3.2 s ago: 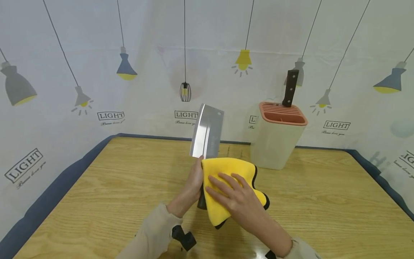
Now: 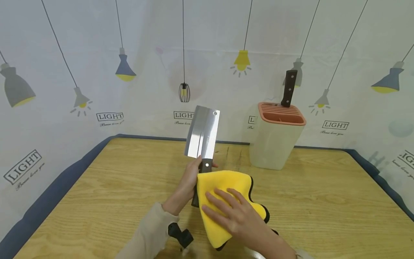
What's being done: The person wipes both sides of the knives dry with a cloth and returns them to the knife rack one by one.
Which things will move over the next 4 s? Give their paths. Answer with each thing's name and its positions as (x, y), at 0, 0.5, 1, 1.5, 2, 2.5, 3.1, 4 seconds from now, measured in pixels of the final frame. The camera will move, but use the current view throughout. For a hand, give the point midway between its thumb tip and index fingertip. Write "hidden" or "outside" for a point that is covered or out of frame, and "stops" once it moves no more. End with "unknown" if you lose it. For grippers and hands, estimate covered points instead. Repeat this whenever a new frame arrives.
steel cleaver with dark handle: (202, 145) (203, 147) (211, 152) (211, 153) (210, 166) (214, 171) (214, 176) (214, 178)
yellow cloth with black trim: (228, 204) (228, 201) (231, 191) (236, 182) (240, 175) (247, 168) (259, 159) (248, 169)
left hand: (209, 159) (207, 161) (210, 165) (214, 171) (216, 190) (214, 197) (212, 202) (214, 203)
right hand: (212, 206) (211, 201) (215, 190) (219, 182) (225, 177) (232, 170) (245, 160) (231, 170)

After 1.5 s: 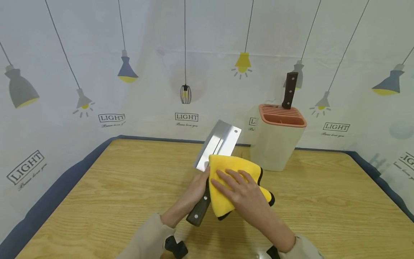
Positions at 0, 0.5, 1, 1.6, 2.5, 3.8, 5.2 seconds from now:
steel cleaver with dark handle: (212, 154) (211, 167) (215, 172) (215, 177) (215, 179) (208, 200) (212, 183)
yellow cloth with black trim: (237, 183) (241, 176) (248, 169) (260, 160) (249, 170) (233, 177) (264, 164)
left hand: (215, 172) (217, 191) (215, 198) (213, 203) (214, 204) (218, 207) (210, 208)
right hand: (220, 183) (226, 178) (233, 171) (245, 161) (232, 172) (219, 183) (250, 165)

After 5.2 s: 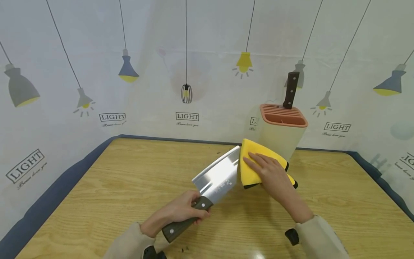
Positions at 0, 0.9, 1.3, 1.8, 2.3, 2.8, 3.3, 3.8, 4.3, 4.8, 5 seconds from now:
steel cleaver with dark handle: (213, 183) (212, 175) (213, 176) (214, 175) (215, 176) (223, 169) (227, 171) (228, 169) (228, 162) (229, 164) (232, 156)
yellow cloth with black trim: (265, 164) (275, 186) (275, 189) (274, 193) (274, 195) stops
left hand: (211, 207) (210, 201) (210, 201) (212, 200) (215, 200) (224, 197) (227, 200) (225, 178) (235, 162) (241, 148) (244, 140)
right hand: (251, 164) (261, 180) (260, 189) (258, 197) (245, 190) (217, 188) (218, 183) (227, 172) (230, 164) (231, 155) (234, 150)

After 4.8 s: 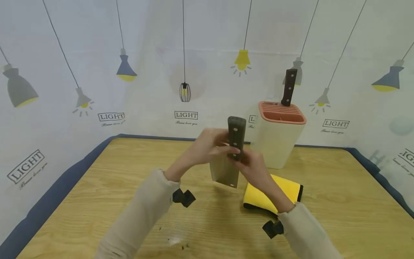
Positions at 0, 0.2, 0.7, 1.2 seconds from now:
steel cleaver with dark handle: (227, 163) (230, 154) (239, 121) (257, 76)
left hand: (238, 146) (241, 138) (252, 100) (274, 55)
right hand: (229, 154) (232, 149) (283, 122) (291, 123)

